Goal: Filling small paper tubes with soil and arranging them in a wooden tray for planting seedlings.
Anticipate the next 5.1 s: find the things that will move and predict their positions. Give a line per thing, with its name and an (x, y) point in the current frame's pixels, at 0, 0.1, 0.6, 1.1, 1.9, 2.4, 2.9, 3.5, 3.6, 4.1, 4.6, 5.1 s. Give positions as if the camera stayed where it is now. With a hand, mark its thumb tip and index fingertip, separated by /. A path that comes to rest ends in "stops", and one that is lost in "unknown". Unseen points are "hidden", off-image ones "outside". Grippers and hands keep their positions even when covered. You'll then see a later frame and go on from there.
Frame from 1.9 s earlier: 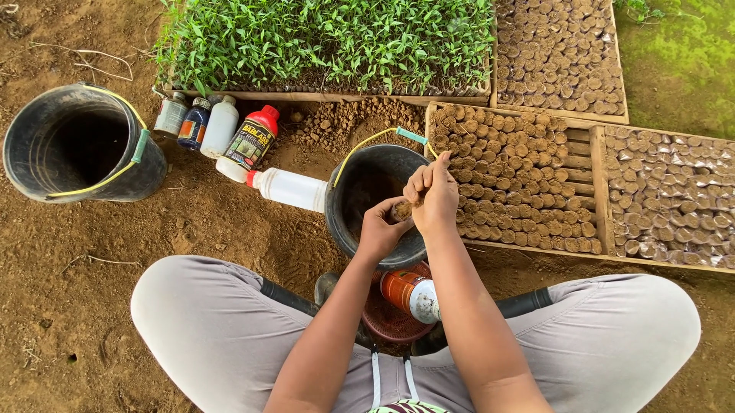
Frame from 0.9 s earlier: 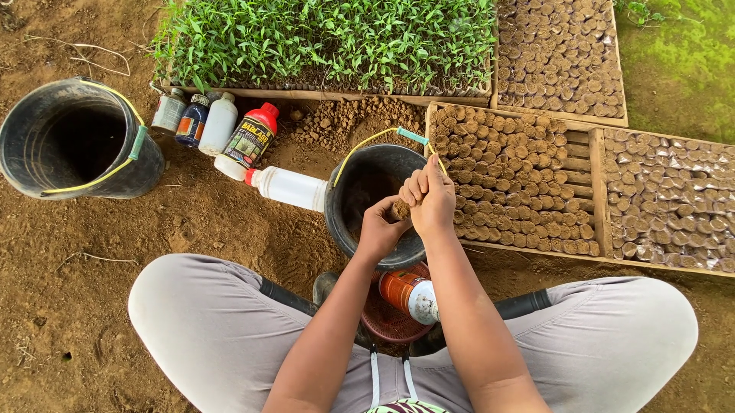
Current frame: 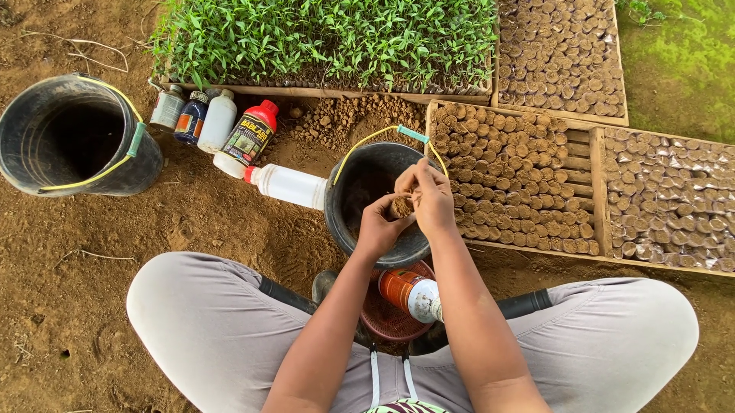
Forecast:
small soil-filled tube: (400, 208) (398, 205) (394, 206) (391, 204) (392, 205) (392, 204) (393, 202) (391, 204) (395, 207) (400, 213) (432, 210) (523, 201)
left hand: (414, 219)/(408, 197) (410, 215)/(403, 192) (410, 215)/(401, 195) (401, 209)/(398, 192) (409, 213)/(402, 193) (407, 214)/(399, 192) (405, 211)/(399, 191) (372, 183)/(382, 181) (381, 180)/(389, 176) (385, 181)/(409, 192) (420, 181)/(435, 192) (468, 235)/(433, 210)
right hand: (425, 156)/(409, 191) (404, 168)/(395, 179) (391, 191)/(395, 176) (382, 198)/(387, 181) (389, 195)/(389, 179) (386, 197)/(389, 178) (385, 204)/(389, 179) (388, 215)/(395, 177) (387, 227)/(387, 187) (403, 214)/(403, 200) (433, 212)/(433, 199) (520, 207)/(520, 201)

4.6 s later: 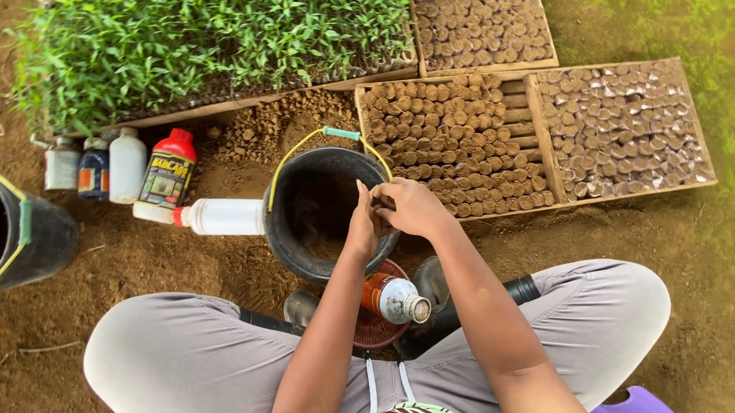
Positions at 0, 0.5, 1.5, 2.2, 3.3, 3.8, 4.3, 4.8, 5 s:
small soil-filled tube: (380, 210) (473, 172) (545, 182) (542, 191) hidden hidden hidden hidden hidden
left hand: (359, 184)/(381, 185) (426, 221)/(386, 203) (414, 218)/(376, 200) (412, 218)/(376, 200) (418, 226)/(384, 202) (391, 244)/(365, 243) (367, 250)/(358, 256) (366, 250)/(358, 254) (362, 241)/(356, 243)
right hand: (381, 214)/(379, 200) (471, 179)/(470, 172) (543, 182)/(541, 177) (539, 192)/(539, 193) (549, 182)/(550, 182) (513, 134)/(505, 127) (371, 224)/(357, 217) (354, 214)/(353, 210) (359, 203)/(356, 201)

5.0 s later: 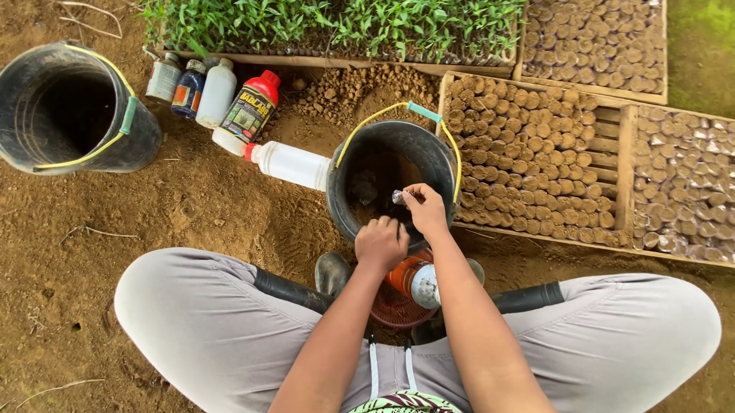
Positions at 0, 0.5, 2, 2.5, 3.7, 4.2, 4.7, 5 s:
small translucent seedling tube: (400, 197) (403, 207) (405, 189) (407, 193) (412, 195) (416, 193) stops
left hand: (401, 230)/(394, 231) (392, 200)/(395, 202) (399, 198)/(391, 188) (399, 198)/(395, 190) (419, 209)/(415, 210) (419, 212)/(414, 199) (425, 221)/(421, 201) (428, 221)/(423, 201)
right hand: (407, 194)/(405, 191) (421, 197)/(416, 189) (411, 189)/(412, 188) (410, 196)/(413, 184) (421, 187)/(426, 182) (425, 184)/(431, 178) stops

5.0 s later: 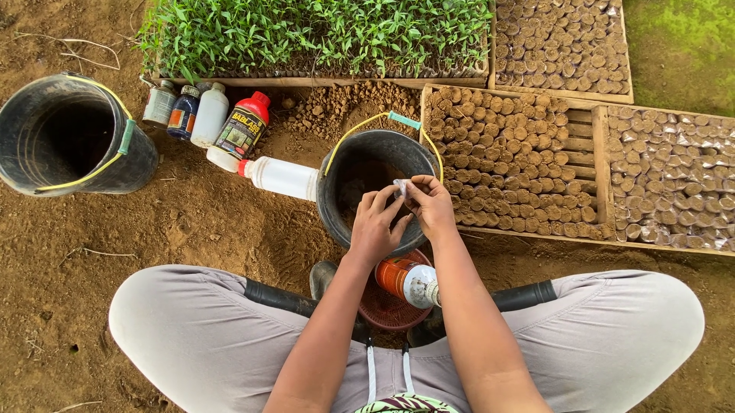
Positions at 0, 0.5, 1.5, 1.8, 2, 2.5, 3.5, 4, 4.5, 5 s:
small translucent seedling tube: (402, 189) (401, 192) (400, 189) (405, 194) (405, 195) (404, 194) (372, 185) (368, 198) stops
left hand: (410, 217)/(404, 199) (410, 217)/(403, 200) (410, 216)/(402, 200) (412, 222)/(405, 207) (411, 223)/(405, 209) (413, 225)/(406, 206) (382, 205)/(374, 196) (371, 220)/(369, 207) stops
right hand: (408, 183)/(414, 179) (409, 183)/(414, 179) (407, 185)/(414, 174) (418, 177)/(413, 178) (424, 178)/(428, 172) (410, 185)/(414, 177) (408, 182)/(408, 180) (393, 209)/(383, 189) (378, 225)/(376, 216) (383, 242)/(378, 241)

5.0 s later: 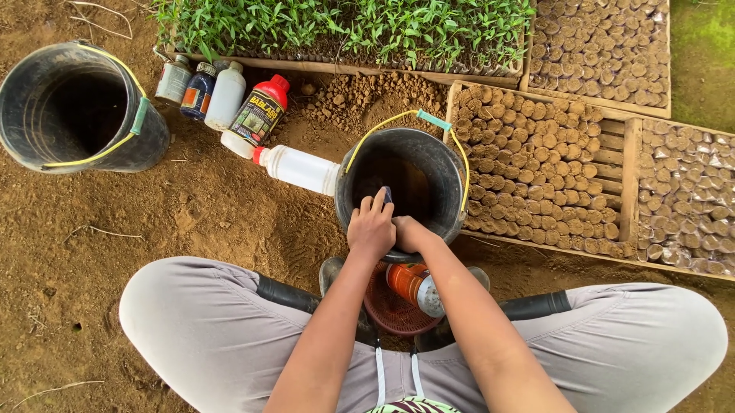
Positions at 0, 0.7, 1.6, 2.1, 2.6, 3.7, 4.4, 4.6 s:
small translucent seedling tube: (387, 196) (399, 203) (398, 201) (394, 200) hidden (400, 205) stops
right hand: (399, 239)/(393, 238) (410, 202)/(407, 190) (412, 216)/(397, 204) (405, 214)/(391, 204) (402, 224)/(405, 211) (404, 206)/(400, 197) (411, 210)/(397, 203) (412, 215)/(396, 207)

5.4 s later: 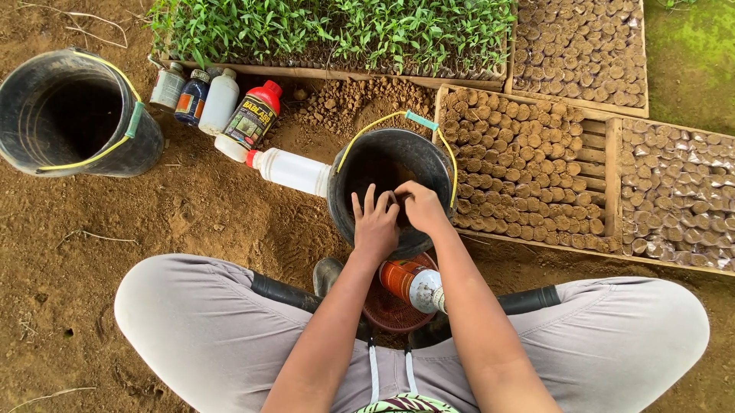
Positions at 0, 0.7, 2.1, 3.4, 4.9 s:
left hand: (394, 222)/(392, 210) (400, 223)/(399, 178) (397, 204)/(391, 188) (405, 208)/(393, 186) (413, 211)/(407, 191)
right hand: (413, 199)/(395, 190) (401, 201)/(397, 188) (389, 184)/(391, 205) (442, 169)/(428, 182) (453, 147)/(436, 180)

